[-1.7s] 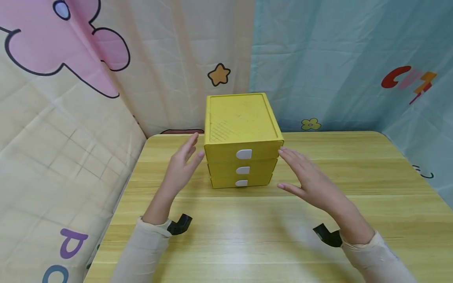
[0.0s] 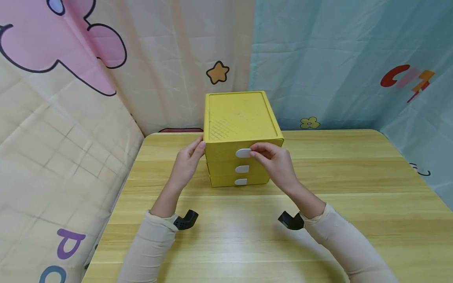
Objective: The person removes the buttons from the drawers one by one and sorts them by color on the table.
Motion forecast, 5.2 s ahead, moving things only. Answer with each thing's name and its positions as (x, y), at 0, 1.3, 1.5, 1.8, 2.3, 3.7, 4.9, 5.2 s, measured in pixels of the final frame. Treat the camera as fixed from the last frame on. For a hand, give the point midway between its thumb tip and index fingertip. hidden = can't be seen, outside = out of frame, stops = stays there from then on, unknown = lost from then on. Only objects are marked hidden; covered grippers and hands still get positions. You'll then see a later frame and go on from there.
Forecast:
yellow drawer with white handle: (243, 151) (245, 159) (246, 162) (246, 168) (248, 176) (246, 179) stops
blue button with white base: hidden (224, 154) (224, 154) (224, 154) (224, 154) (224, 154) (222, 186) (222, 186)
right hand: (249, 153) (251, 165) (252, 169) (254, 178) (257, 194) (257, 167) (218, 191) (218, 189)

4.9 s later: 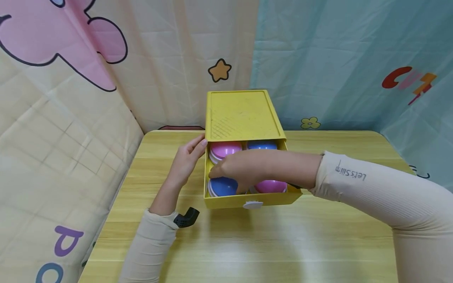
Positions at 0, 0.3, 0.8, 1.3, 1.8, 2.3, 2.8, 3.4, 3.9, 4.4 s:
blue button with white base: (224, 186) (224, 185) (227, 176) (258, 140) (312, 131) (304, 158) (301, 171) stops
right hand: (220, 191) (219, 188) (223, 177) (261, 141) (315, 131) (302, 157) (296, 169) (294, 171) (296, 160) (301, 136)

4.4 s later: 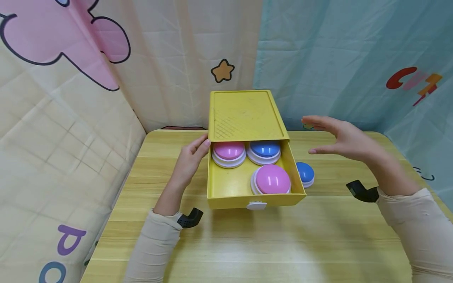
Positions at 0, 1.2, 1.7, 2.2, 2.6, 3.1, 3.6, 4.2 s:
pink button with white base: (272, 180) (271, 181) (268, 177) (278, 152) (307, 145) (318, 172) (311, 200) (309, 207)
right hand: (305, 137) (268, 185) (267, 179) (279, 151) (308, 145) (317, 172) (309, 198) (307, 204)

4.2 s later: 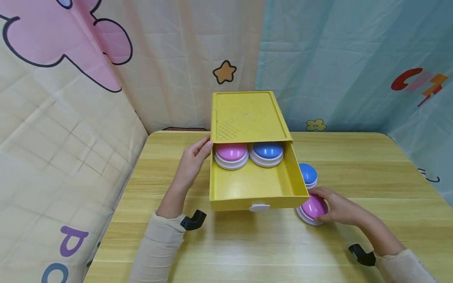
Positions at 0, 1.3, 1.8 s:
right hand: (310, 206) (276, 132) (231, 142)

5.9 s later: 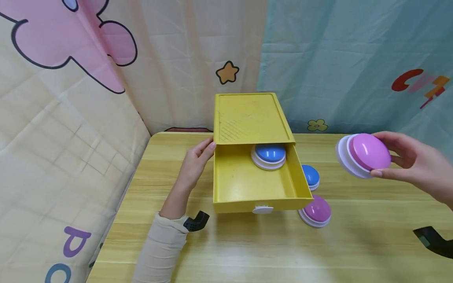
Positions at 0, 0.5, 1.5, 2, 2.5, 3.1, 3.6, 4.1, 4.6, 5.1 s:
pink button with white base: (364, 156) (357, 194) (357, 215) stops
blue button with white base: (269, 156) (269, 156) (269, 156) (269, 156) (269, 156) (269, 156) (268, 155) (264, 156) (257, 162) (257, 164)
right hand: (369, 155) (364, 194) (363, 214) (355, 179) (310, 151) (270, 158) (270, 155) (267, 155) (260, 160) (254, 162)

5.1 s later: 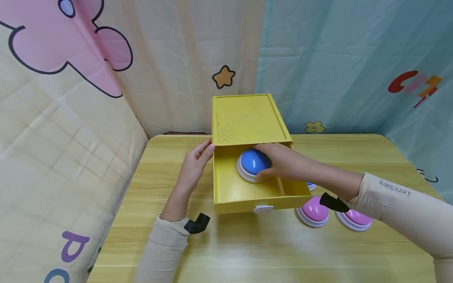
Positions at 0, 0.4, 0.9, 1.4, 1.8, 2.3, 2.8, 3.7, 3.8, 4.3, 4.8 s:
blue button with white base: (254, 165) (257, 168) (288, 147) (339, 141) (344, 159) (341, 177) (339, 180) stops
right hand: (251, 163) (257, 166) (291, 145) (342, 137) (345, 157) (342, 174) (339, 179) (327, 149) (324, 151) (294, 202) (273, 215)

